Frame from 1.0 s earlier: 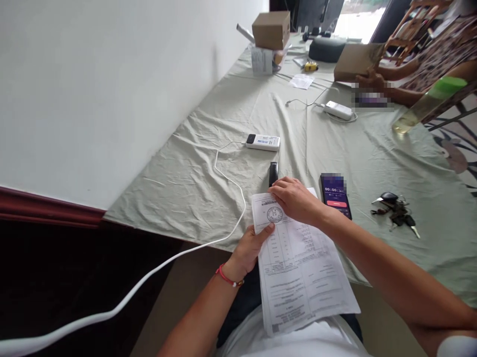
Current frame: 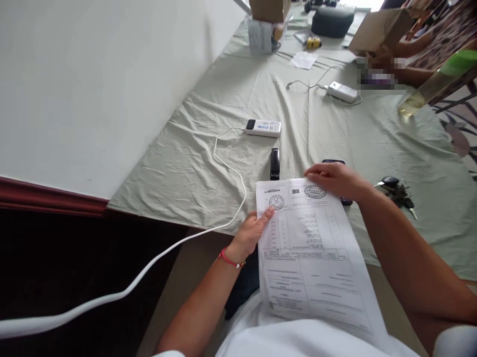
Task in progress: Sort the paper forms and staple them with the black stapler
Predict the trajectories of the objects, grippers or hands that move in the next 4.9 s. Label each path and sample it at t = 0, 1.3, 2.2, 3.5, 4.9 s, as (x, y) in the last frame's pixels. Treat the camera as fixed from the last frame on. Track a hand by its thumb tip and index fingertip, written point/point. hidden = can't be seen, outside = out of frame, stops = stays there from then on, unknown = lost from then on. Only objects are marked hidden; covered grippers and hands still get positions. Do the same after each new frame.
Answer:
stack of printed paper forms: (309, 250) (292, 219) (293, 220) (293, 224) (292, 220)
left hand: (277, 206)/(281, 210) (267, 183)/(269, 179) (253, 173)/(266, 181) (256, 176)/(263, 185) (261, 196)/(264, 194)
right hand: (306, 176)/(305, 181) (304, 199)/(297, 201) (307, 194)/(300, 201) (304, 192)/(297, 201) (315, 191)/(307, 198)

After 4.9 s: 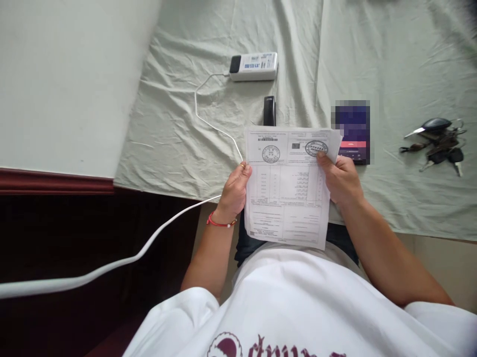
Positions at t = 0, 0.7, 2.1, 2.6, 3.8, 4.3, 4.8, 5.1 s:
stack of printed paper forms: (288, 186) (285, 179) (285, 185) (290, 187) (293, 190) (296, 194) (298, 187) (293, 185)
left hand: (251, 162)/(257, 159) (249, 165)/(253, 159) (250, 171)/(253, 164) (253, 150)/(255, 152) (250, 155)/(256, 159) (256, 157)/(253, 157) (257, 147)/(255, 156) (254, 148)/(252, 159)
right hand: (318, 150)/(309, 160) (309, 171)/(306, 172) (315, 176)/(308, 177) (320, 184)/(311, 183) (326, 173)/(332, 189) (325, 172)/(331, 185) unknown

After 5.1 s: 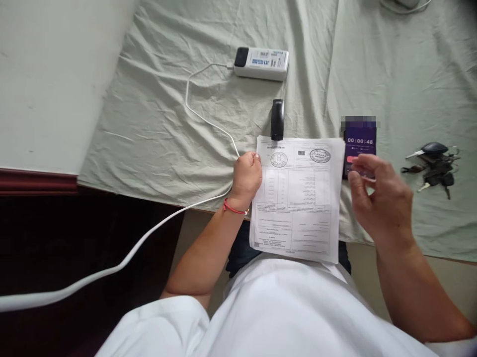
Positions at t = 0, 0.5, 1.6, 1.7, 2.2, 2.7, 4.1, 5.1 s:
stack of printed paper forms: (297, 198) (296, 203) (295, 196) (296, 195) (306, 200) (292, 206) (295, 205) (303, 172)
black stapler: (277, 120) (276, 124) (276, 128) (277, 126) (278, 109) stops
left hand: (258, 155)/(256, 167) (261, 155)/(258, 169) (260, 157)/(260, 168) (259, 157)/(259, 167) (258, 157)/(262, 166) (252, 162)/(253, 165) (250, 163)/(255, 165) (260, 184)/(256, 186)
right hand: (351, 173)/(350, 157) (259, 89)/(261, 84) (254, 103)/(255, 108) (253, 104)/(255, 105) (394, 135)/(377, 131) (338, 176)/(328, 168) (370, 161)/(371, 135) (341, 149)/(335, 151)

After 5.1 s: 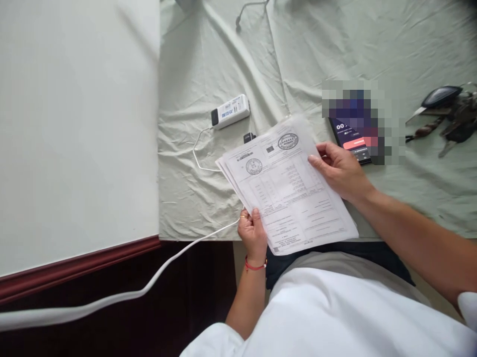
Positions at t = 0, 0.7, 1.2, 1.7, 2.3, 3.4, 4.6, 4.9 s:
stack of printed paper forms: (286, 185) (294, 184) (290, 187) (297, 172) (292, 194) (292, 184) stops
left hand: (255, 208)/(257, 208) (251, 208)/(254, 211) (252, 207)/(253, 209) (246, 209)/(252, 217) (252, 207)/(252, 210) (248, 208)/(251, 209) (247, 208)/(242, 207) (247, 208)/(249, 204)
right hand: (305, 157)/(307, 157) (321, 150)/(318, 153) (313, 160)/(314, 156) (332, 145)/(334, 139) (309, 164)/(307, 157) (315, 161)/(314, 148) (319, 153)/(319, 157) (315, 155)/(309, 147)

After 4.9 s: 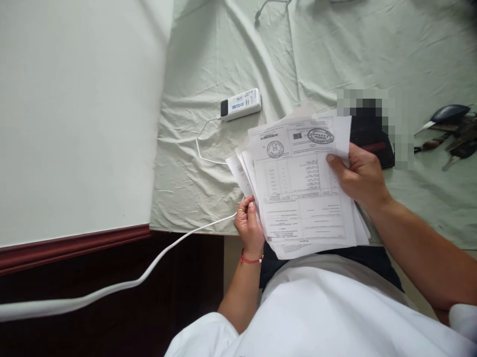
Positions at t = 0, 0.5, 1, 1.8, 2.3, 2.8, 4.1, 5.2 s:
left hand: (251, 202)/(252, 200) (254, 202)/(251, 208) (251, 201)/(254, 198) (259, 202)/(260, 201) (253, 201)/(252, 204) (255, 200)/(254, 201) (261, 197)/(260, 200) (254, 197)/(256, 202)
right hand: (327, 156)/(321, 147) (322, 160)/(324, 163) (335, 151)/(331, 137) (327, 154)/(328, 141) (341, 150)/(337, 145) (333, 150)/(330, 139) unknown

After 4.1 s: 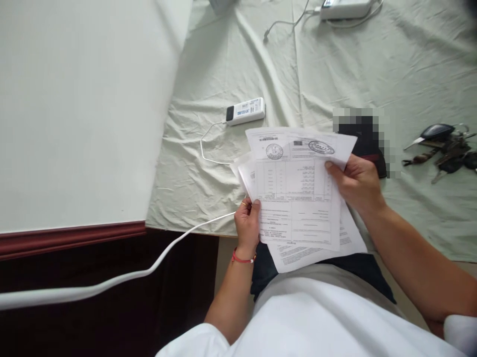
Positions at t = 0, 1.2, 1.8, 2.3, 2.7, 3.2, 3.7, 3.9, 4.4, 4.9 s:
stack of printed paper forms: (300, 196) (299, 199) (295, 204) (288, 202) (298, 222) (298, 218) (295, 161) (315, 178) (307, 203) (300, 206)
left hand: (259, 199)/(258, 202) (252, 199)/(254, 204) (259, 199)/(251, 191) (252, 207)/(248, 201) (274, 231)/(273, 215) (280, 240)/(277, 221) (267, 215)/(248, 182) (274, 217)/(269, 187) (280, 230)/(276, 210) (272, 246)/(270, 222)

